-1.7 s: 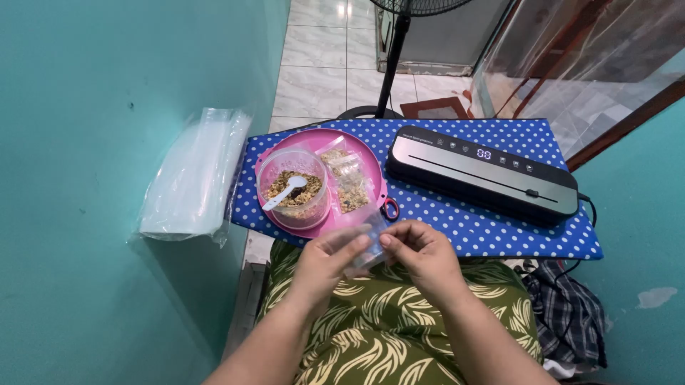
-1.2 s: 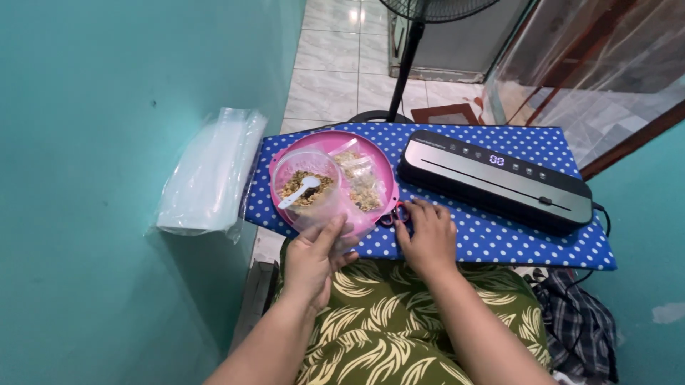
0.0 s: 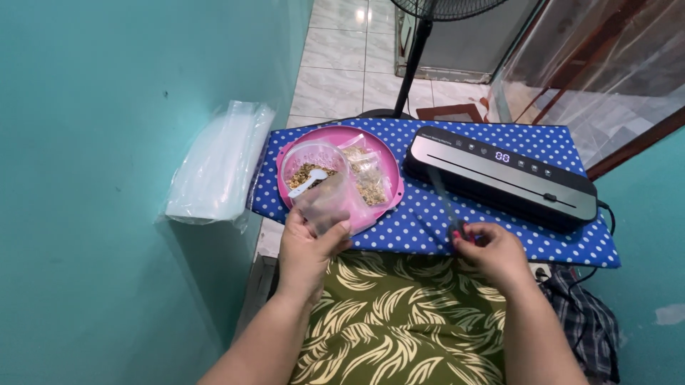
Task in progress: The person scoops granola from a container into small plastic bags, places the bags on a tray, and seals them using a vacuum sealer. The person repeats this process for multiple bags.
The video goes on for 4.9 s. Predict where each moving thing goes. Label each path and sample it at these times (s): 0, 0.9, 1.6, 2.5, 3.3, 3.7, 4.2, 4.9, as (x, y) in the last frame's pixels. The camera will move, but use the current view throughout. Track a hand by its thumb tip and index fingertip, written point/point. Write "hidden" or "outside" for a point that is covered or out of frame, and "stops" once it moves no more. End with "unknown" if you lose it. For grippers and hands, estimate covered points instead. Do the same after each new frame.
small clear plastic bag: (323, 203) (323, 197) (329, 209) (351, 222) (354, 233) (337, 228) (319, 214) (333, 224)
red and black handled scissors: (449, 214) (412, 265) (386, 250) (389, 247) (433, 210) (418, 204) stops
small packet of granola: (371, 191) (371, 191) (371, 191) (371, 191) (371, 191) (371, 191) (375, 189) (404, 168)
left hand: (346, 226)/(323, 193) (325, 211)/(326, 210) (352, 226)/(335, 201) (366, 238)/(345, 208) (352, 226)/(364, 225) (340, 227)/(338, 224) (334, 220)/(334, 221) (336, 222)/(341, 223)
right hand: (455, 241)/(464, 234) (401, 275)/(402, 269) (392, 271)/(393, 275) (390, 268)/(399, 273) (434, 234)/(460, 217) (415, 198)/(434, 193) (394, 185)/(400, 187) (422, 166)/(431, 161)

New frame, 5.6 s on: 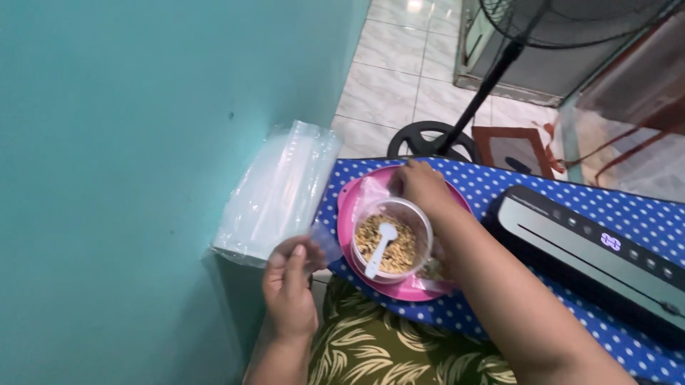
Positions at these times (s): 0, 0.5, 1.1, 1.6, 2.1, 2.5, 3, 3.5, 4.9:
small clear plastic bag: (312, 248) (318, 209) (320, 224) (334, 291) (322, 273) (324, 258) (369, 298) (416, 352) (423, 355)
small empty clear plastic bag: (374, 192) (383, 156) (447, 186) (453, 239) (392, 190) (376, 193) hidden hidden hidden
left hand: (298, 251)/(305, 240) (309, 212)/(314, 199) (316, 221)/(319, 214) (317, 294)/(326, 283) (310, 276)/(318, 270) (317, 261)/(321, 256) (358, 310)/(356, 300) (416, 358)/(413, 351) (445, 384)/(426, 337)
right hand: (389, 202)/(395, 188) (404, 158)/(399, 149) (466, 189)/(465, 189) (453, 240)/(471, 219) (395, 208)/(399, 183) (389, 200)/(389, 163) (415, 318)/(413, 292) (439, 366)/(443, 351) (443, 351)/(423, 337)

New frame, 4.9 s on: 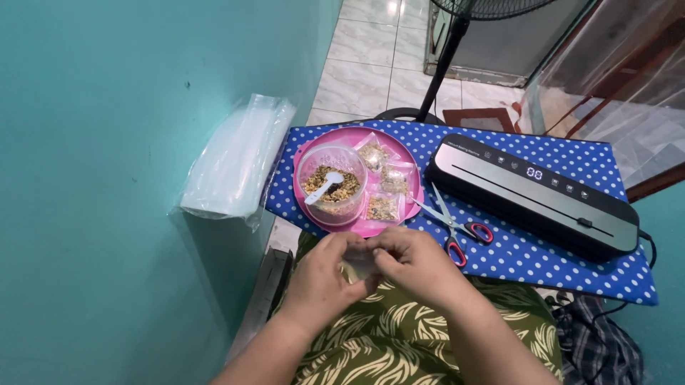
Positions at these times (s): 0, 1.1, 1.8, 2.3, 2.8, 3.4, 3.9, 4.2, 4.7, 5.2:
small clear plastic bag: (360, 260) (321, 233) (320, 243) (298, 224) (298, 218) (306, 226) (308, 222) (310, 220) (313, 217) (306, 188)
white plastic spoon: (323, 188) (323, 188) (323, 188) (338, 179) (358, 193) (323, 208) (366, 170) (353, 181) (367, 189) (384, 154)
left hand: (376, 278)/(359, 243) (329, 257)/(314, 215) (321, 254)/(313, 226) (316, 234)/(292, 205) (313, 227)/(290, 201) (319, 239)/(304, 214) (322, 233)/(308, 212) (325, 231)/(309, 208) (326, 229)/(310, 207) (312, 210)/(296, 179)
right hand: (376, 256)/(362, 250) (332, 246)/(323, 233) (320, 260)/(319, 239) (343, 206)/(331, 194) (382, 172)/(381, 171) (325, 198)/(331, 193) (381, 162)/(382, 163) (347, 175)/(353, 173) (383, 171)/(377, 176) (412, 132)/(407, 141)

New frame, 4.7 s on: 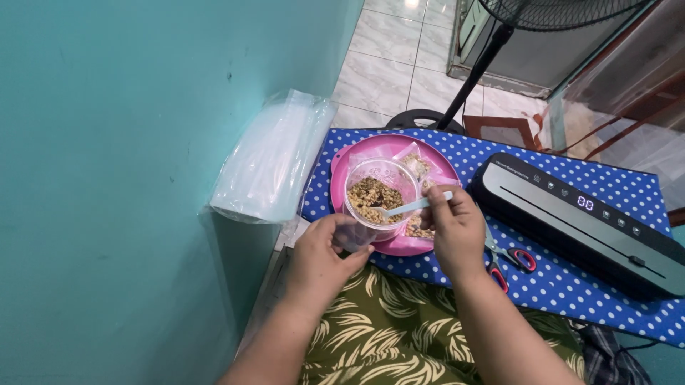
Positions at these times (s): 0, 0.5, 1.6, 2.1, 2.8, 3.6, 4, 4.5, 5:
small clear plastic bag: (356, 234) (354, 204) (366, 190) (337, 186) (346, 202) (371, 205) (371, 194) (390, 185) (536, 231)
white plastic spoon: (411, 206) (433, 171) (407, 173) (402, 189) (415, 191) (421, 176) (421, 181) (394, 195) (373, 205)
left hand: (371, 249)/(353, 223) (360, 229)/(342, 192) (379, 213)/(363, 184) (362, 190)/(338, 173) (370, 214)/(343, 189) (392, 217)/(366, 195) (396, 208)/(369, 184) (420, 202)/(387, 178) (534, 230)/(532, 219)
right hand: (435, 191)/(425, 195) (470, 153)/(463, 161) (429, 169)/(426, 167) (413, 185)/(415, 182) (445, 170)/(438, 178) (454, 153)/(445, 158) (457, 176)/(456, 174) (425, 204)/(426, 181) (557, 234)/(551, 231)

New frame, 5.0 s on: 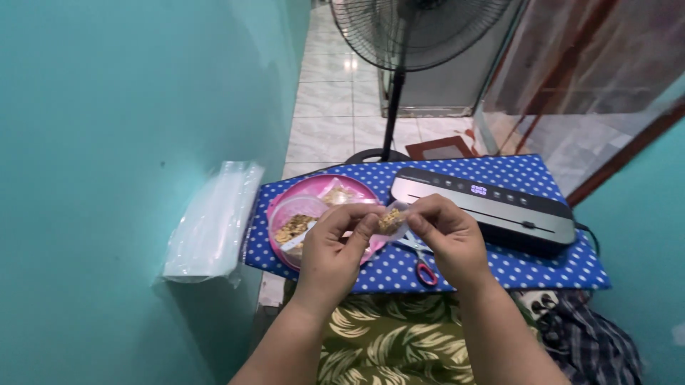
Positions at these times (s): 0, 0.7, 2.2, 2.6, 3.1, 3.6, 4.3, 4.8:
small clear plastic bag: (392, 220) (463, 264) (320, 207) (316, 209) (316, 209) (340, 213) (328, 210) (368, 240)
left hand: (376, 219)/(379, 212) (449, 265)/(449, 251) (316, 218)/(323, 209) (315, 218)/(325, 209) (314, 218)/(323, 210) (329, 224)/(335, 220) (320, 223)/(328, 218) (363, 248)/(356, 234)
right hand: (414, 218)/(412, 218) (462, 254)/(456, 254) (315, 206)/(320, 204) (308, 207)/(318, 208) (305, 208)/(318, 208) (345, 215)/(344, 208) (325, 210)/(329, 208) (389, 238)/(382, 228)

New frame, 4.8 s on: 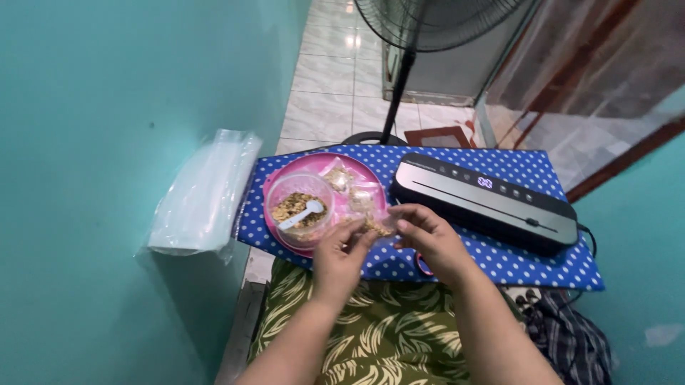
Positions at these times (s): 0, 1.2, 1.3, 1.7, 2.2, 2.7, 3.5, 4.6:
small clear plastic bag: (378, 227) (447, 221) (435, 218) (458, 248) (454, 239) (459, 234) (452, 229) (460, 220)
black and silver vacuum sealer: (484, 202) (484, 202) (484, 202) (479, 196) (475, 201) (479, 195) (480, 184) (484, 187)
left hand: (373, 234)/(366, 220) (437, 208)/(440, 210) (423, 206)/(427, 210) (454, 232)/(454, 237) (446, 222)/(448, 226) (450, 218)/(451, 219) (441, 213)/(445, 217) (451, 214)/(442, 212)
right hand: (400, 226)/(392, 216) (506, 231)/(515, 220) (513, 241)/(543, 206) (513, 231)/(513, 172) (520, 206)/(514, 176) (506, 236)/(503, 174) (524, 166)/(541, 148) (473, 219)/(473, 210)

